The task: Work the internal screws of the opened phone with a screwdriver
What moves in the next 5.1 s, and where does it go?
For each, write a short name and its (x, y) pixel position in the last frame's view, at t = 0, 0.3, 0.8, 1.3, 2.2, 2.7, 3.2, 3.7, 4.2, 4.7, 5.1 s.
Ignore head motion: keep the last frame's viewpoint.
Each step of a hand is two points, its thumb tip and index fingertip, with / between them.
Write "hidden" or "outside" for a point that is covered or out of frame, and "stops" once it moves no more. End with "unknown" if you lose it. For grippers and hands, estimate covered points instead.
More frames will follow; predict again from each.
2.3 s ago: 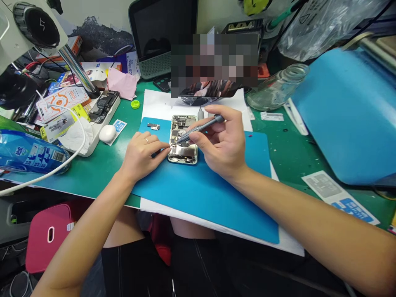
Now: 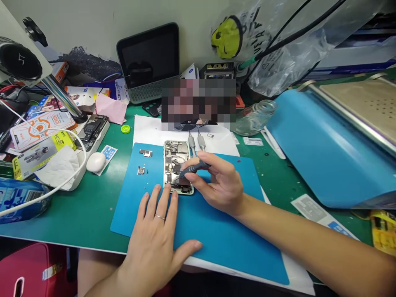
gray precision screwdriver: (191, 169) (188, 174) (186, 173) (184, 175) (184, 178) stops
right hand: (186, 177)/(199, 155) (185, 179)/(194, 158) (184, 179)/(188, 159) (187, 179)/(190, 162) (187, 181)/(184, 167) (187, 183)/(185, 168) (188, 182)/(184, 170) (186, 185)/(182, 172) (187, 184)/(183, 172) (186, 185)/(183, 174) (184, 185)/(182, 173)

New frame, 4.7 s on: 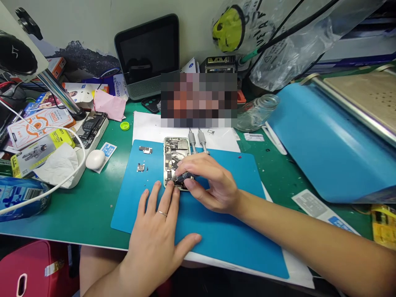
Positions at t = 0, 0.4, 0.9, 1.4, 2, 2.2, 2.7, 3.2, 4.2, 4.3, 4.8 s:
gray precision screwdriver: (183, 177) (183, 177) (185, 174) (189, 175) (171, 189) (170, 189) (168, 189) (186, 174) (192, 166) (191, 166) (189, 169)
left hand: (200, 234)/(180, 188) (201, 234)/(179, 189) (201, 234)/(179, 189) (200, 234)/(179, 189) (200, 233)/(179, 196) (200, 233)/(179, 196) (199, 233)/(178, 196) (197, 239)/(183, 193) (168, 193)/(167, 186) (168, 193)/(167, 185) (167, 192)/(167, 189)
right hand: (186, 181)/(183, 170) (184, 181)/(182, 169) (184, 180)/(189, 163) (185, 184)/(195, 172) (176, 195)/(170, 190) (175, 195)/(168, 190) (174, 196)/(164, 194) (185, 183)/(194, 164) (190, 168)/(194, 146) (189, 168)/(193, 146) (185, 171)/(188, 151)

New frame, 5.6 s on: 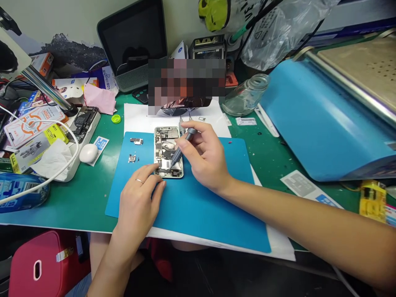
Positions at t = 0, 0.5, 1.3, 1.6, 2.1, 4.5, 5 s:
gray precision screwdriver: (181, 148) (180, 152) (199, 159) (221, 154) (205, 150) hidden hidden
left hand: (162, 182)/(164, 182) (162, 183)/(165, 183) (162, 191)/(161, 195) (157, 202)/(160, 203) (160, 195)/(163, 196) unknown
right hand: (179, 141)/(180, 128) (178, 147)/(178, 134) (186, 140)/(186, 133) (210, 142)/(205, 133) (192, 150)/(195, 124) unknown

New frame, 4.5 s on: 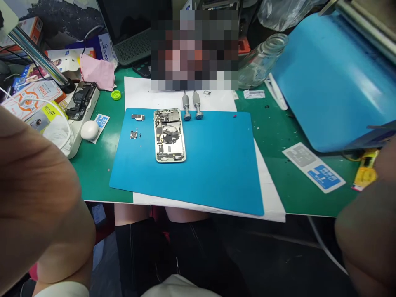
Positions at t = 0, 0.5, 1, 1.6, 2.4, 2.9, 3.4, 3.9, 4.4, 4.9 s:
gray precision screwdriver: hidden hidden (224, 114) (197, 114) (182, 127) stops

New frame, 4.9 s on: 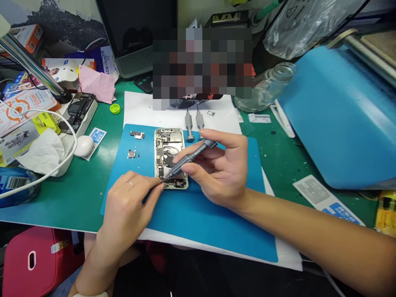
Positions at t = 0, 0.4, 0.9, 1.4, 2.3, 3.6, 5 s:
gray precision screwdriver: (189, 159) (189, 159) (189, 159) (189, 158) (191, 159) (196, 159) (161, 167)
left hand: (160, 187)/(162, 185) (160, 186)/(163, 185) (161, 186)/(163, 185) (161, 187)/(163, 182) (163, 186)/(164, 185) (166, 201)/(161, 185) (176, 208)/(166, 182)
right hand: (182, 170)/(201, 139) (182, 170)/(201, 138) (183, 170)/(198, 141) (183, 170)/(201, 139) (183, 169)/(202, 139) (188, 170)/(212, 137) (162, 175)/(159, 157)

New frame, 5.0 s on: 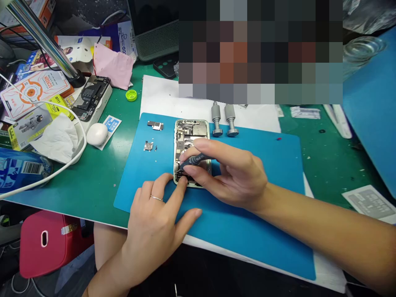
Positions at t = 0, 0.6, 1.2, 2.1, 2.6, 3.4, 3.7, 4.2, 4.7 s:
gray precision screwdriver: (192, 161) (190, 166) (191, 166) (185, 169) (182, 171) hidden hidden (214, 179) (238, 163)
left hand: (195, 207)/(185, 177) (194, 206)/(185, 178) (191, 196)/(187, 180) (190, 199)/(185, 180) (190, 200)/(184, 180) (190, 199)/(184, 183) (191, 200)/(185, 183) (188, 198)/(184, 177) (178, 195)/(178, 175)
right hand: (185, 170)/(202, 147) (196, 170)/(188, 154) (201, 168)/(184, 161) (188, 174)/(176, 167) (188, 174)/(176, 162) (185, 184)/(169, 178) (183, 181)/(172, 180) (194, 173)/(224, 166) (244, 184)/(222, 175)

